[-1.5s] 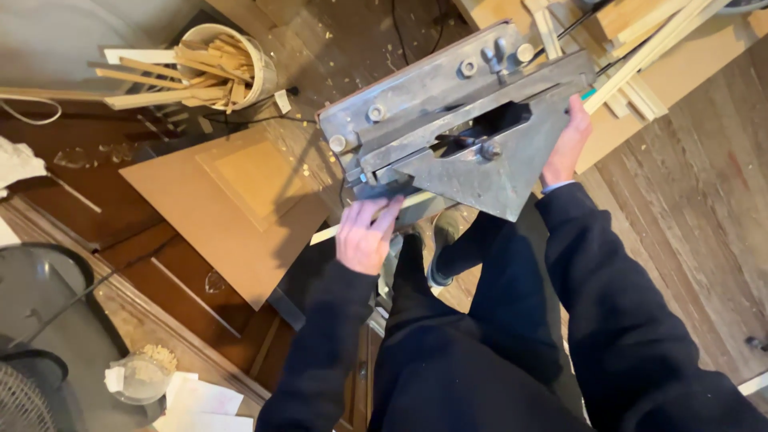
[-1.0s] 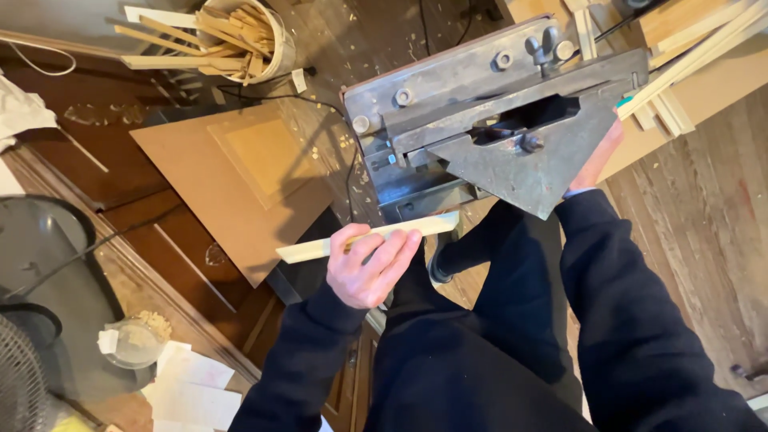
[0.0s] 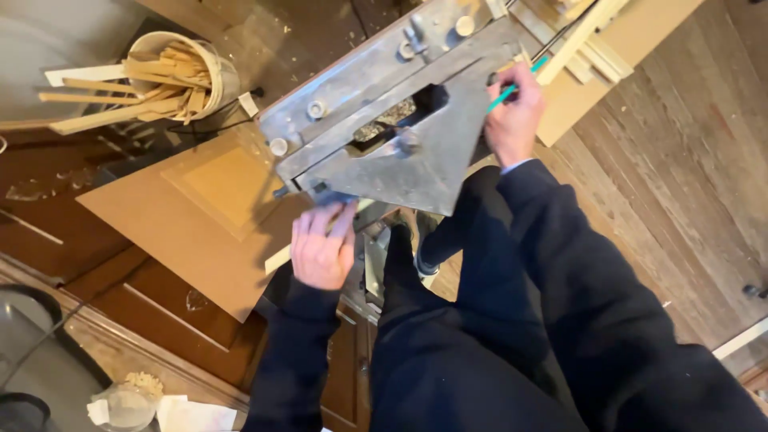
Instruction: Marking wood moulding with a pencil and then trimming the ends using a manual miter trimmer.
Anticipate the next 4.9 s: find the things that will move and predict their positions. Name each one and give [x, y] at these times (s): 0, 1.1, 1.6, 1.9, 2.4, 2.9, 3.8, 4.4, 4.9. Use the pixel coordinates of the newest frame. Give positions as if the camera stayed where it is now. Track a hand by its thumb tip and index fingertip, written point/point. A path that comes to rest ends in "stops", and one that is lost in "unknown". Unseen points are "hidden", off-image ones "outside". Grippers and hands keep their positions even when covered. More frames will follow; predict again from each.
teal pencil: [515, 85] [541, 69] [534, 63] [505, 97] [524, 74] [508, 102] [535, 75] [504, 95] [526, 85]
short mitered wood moulding: [319, 233] [341, 211] [336, 210] [336, 213] [337, 213] stops
triangular metal miter trimmer blade head: [410, 150] [452, 148] [438, 141] [417, 148] [430, 148] [418, 154] [443, 150] [418, 147] [435, 154]
left hand: [350, 227]/[355, 204] [377, 200]/[370, 193] [375, 199]/[369, 193] [373, 202]/[370, 183] [372, 202]/[369, 190] [371, 203]/[369, 184] [374, 205]/[372, 193] stops
right hand: [496, 85]/[503, 88] [547, 89]/[521, 68] [517, 78]/[512, 80] [482, 83]/[494, 86] [489, 85]/[498, 81] [486, 85]/[501, 96] [525, 80]/[507, 90] [485, 91]/[496, 98] [491, 93]/[505, 97]

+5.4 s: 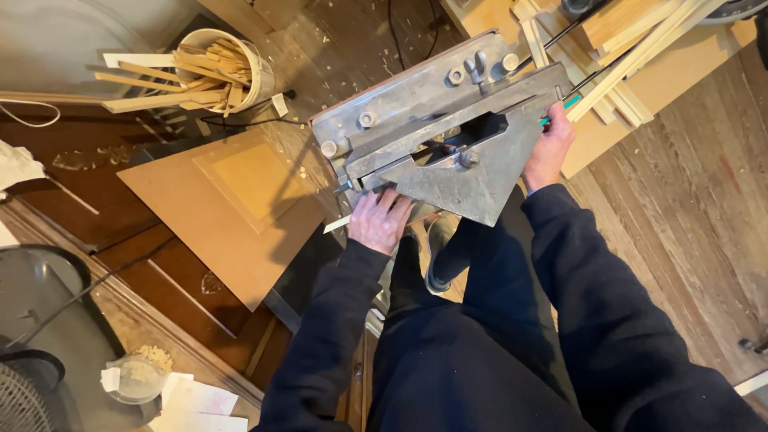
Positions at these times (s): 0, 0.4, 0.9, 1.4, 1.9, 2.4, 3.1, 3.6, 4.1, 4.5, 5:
teal pencil: [564, 108] [562, 110] [546, 126] [541, 121] [552, 115] [556, 114] [541, 53] [703, 171] [715, 396] [616, 237] [627, 188]
short mitered wood moulding: [377, 212] [377, 212] [376, 213] [376, 213] [370, 217] [389, 272] [408, 314] [456, 333] [543, 272] [580, 153] [571, 152]
short mitered wood moulding: [536, 44] [536, 44] [536, 44] [536, 44] [536, 44] [536, 44] [512, 42] [655, 105] [563, 317] [528, 140] [524, 147]
triangular metal miter trimmer blade head: [469, 164] [467, 165] [456, 162] [454, 160] [472, 159] [479, 154] [433, 168] stops
left hand: [407, 208]/[407, 199] [407, 207]/[406, 202] [406, 205]/[409, 189] [409, 208]/[407, 196] [394, 219]/[402, 204] [411, 273]/[433, 260] [411, 310]/[410, 290] [455, 320]/[466, 275] [557, 282]/[566, 213] [598, 237]/[604, 143] [606, 201]/[621, 123]
right hand: [521, 113]/[534, 110] [519, 114]/[532, 112] [526, 116]/[538, 123] [528, 115]/[535, 119] [532, 102]/[538, 121] [539, 97]/[541, 112] [521, 66]/[541, 63] [682, 123]/[733, 86] [644, 394]/[632, 399] [542, 261]/[544, 210] [556, 208]/[575, 166]

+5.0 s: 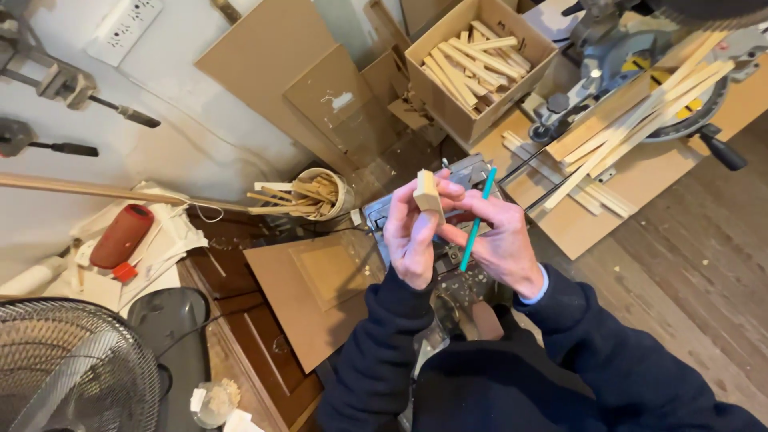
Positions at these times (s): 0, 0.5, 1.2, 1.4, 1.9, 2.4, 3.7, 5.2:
teal pencil: [478, 218] [478, 227] [544, 226] [555, 108] outside [699, 159] [752, 115] [761, 361]
short mitered wood moulding: [425, 196] [435, 202] [506, 181] [515, 82] outside hidden hidden hidden
short mitered wood moulding: [432, 204] [441, 209] [516, 184] [522, 85] [514, 3] [647, 164] [695, 143] [680, 331]
long wood moulding strip: hidden hidden hidden hidden hidden [634, 130] outside [581, 376]
left hand: [431, 212]/[430, 179] [444, 231]/[439, 192] [439, 272]/[384, 216] [371, 311]/[353, 281] [430, 330]/[424, 313] [573, 266]/[575, 247] [551, 307]/[549, 287] [534, 287]/[551, 303]
right hand: [441, 230]/[444, 207] [442, 249]/[435, 217] [501, 233]/[492, 209] [520, 113]/[517, 107] [509, 9]/[520, 6] [675, 177]/[681, 158] [737, 122]/[713, 112] [684, 346]/[687, 324]

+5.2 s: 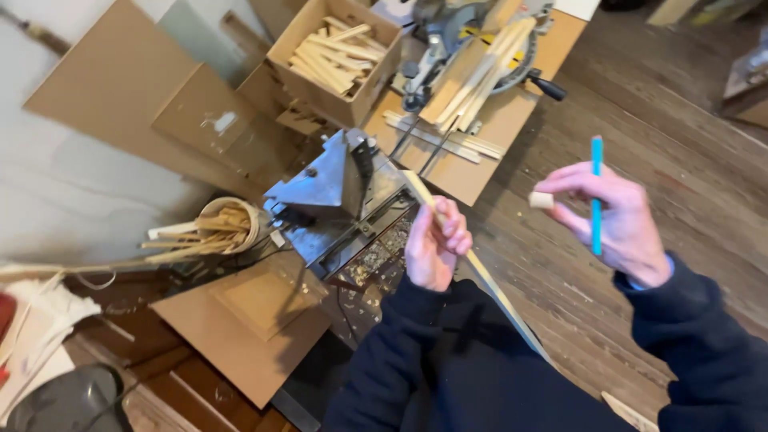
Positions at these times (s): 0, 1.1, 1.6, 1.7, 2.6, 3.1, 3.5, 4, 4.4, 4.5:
teal pencil: [596, 196] [515, 263] [524, 286] [525, 296] [534, 314] [531, 322] stops
short mitered wood moulding: [542, 200] [451, 217] [459, 241] [458, 247] [451, 268] [447, 278] [447, 280] [447, 289] stops
long wood moulding strip: [470, 258] [459, 229] [467, 253] [469, 259] [434, 248] [429, 257] [427, 259] stops
left hand: [421, 204]/[439, 213] [439, 213]/[452, 201] [443, 236]/[462, 234] [446, 242]/[465, 240] [445, 276]/[467, 266] [438, 286]/[461, 272] [438, 290]/[462, 275] [437, 297]/[461, 279] [447, 303]/[465, 278] [458, 315]/[468, 276]
right hand: [546, 209]/[541, 189] [462, 250]/[477, 243] [462, 266]/[480, 253] [462, 269]/[480, 257] [460, 295]/[484, 287] [458, 302]/[480, 294] [458, 305]/[481, 299] [460, 311]/[481, 303] stops

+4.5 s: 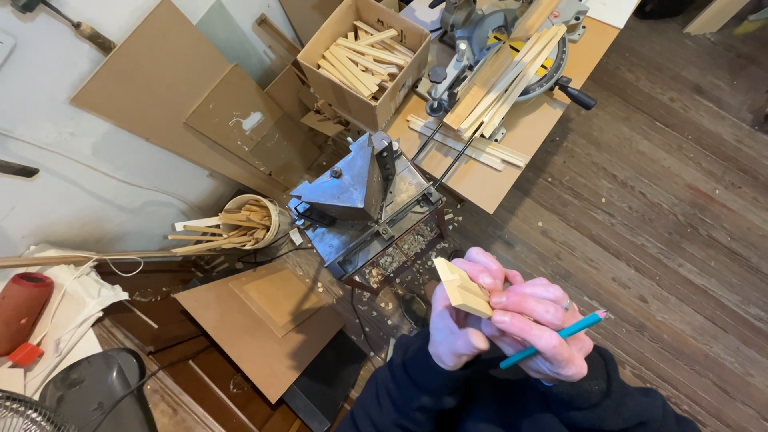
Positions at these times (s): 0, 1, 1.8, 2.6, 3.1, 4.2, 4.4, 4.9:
teal pencil: [552, 340] [541, 304] [532, 291] [499, 292] [502, 273] [540, 255] [533, 291] [511, 286]
short mitered wood moulding: [467, 295] [476, 310] [471, 300] [346, 289] [315, 291] [296, 283] [296, 268] [294, 271]
long wood moulding strip: [451, 272] [456, 272] [452, 264] [476, 272] [476, 267] [463, 252] [463, 249] [454, 245]
left hand: [477, 324]/[487, 286] [488, 316]/[502, 280] [483, 321]/[498, 280] [304, 294]/[325, 253] [263, 295]/[286, 251] [399, 279]/[388, 235] [388, 271]/[377, 230] [394, 268]/[380, 227]
right hand: [480, 323]/[501, 313] [456, 325]/[456, 276] [454, 312]/[457, 270] [450, 301]/[450, 268] [443, 304]/[446, 247] [490, 282]/[473, 233] [522, 281]/[485, 246] [488, 263]/[466, 261]

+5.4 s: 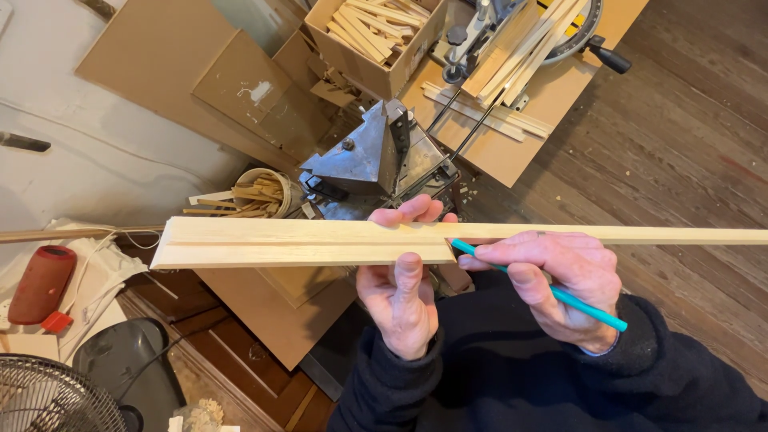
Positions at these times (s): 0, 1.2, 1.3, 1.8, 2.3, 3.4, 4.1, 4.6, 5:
teal pencil: [538, 284] [667, 229] [660, 220] [671, 191] [630, 155] [487, 169] [470, 186] [451, 179] [448, 178]
short mitered wood moulding: [302, 256] [479, 129] [475, 140] [457, 159] [469, 140] stops
long wood moulding strip: [480, 233] [632, 213] [638, 215] [608, 178] [553, 184] [384, 220] [456, 141] [447, 147] [446, 147]
left hand: [412, 255]/[396, 210] [522, 149]/[518, 127] [505, 154]/[507, 145] [479, 172]/[481, 174] [527, 255]/[529, 247] [363, 241]/[353, 228] stops
right hand: [511, 267]/[486, 251] [632, 231]/[631, 216] [627, 217]/[630, 208] [646, 191]/[638, 185] [603, 171]/[586, 153] [467, 172]/[455, 158] [460, 183]/[454, 175] [439, 188]/[432, 179] [438, 189]/[432, 179]

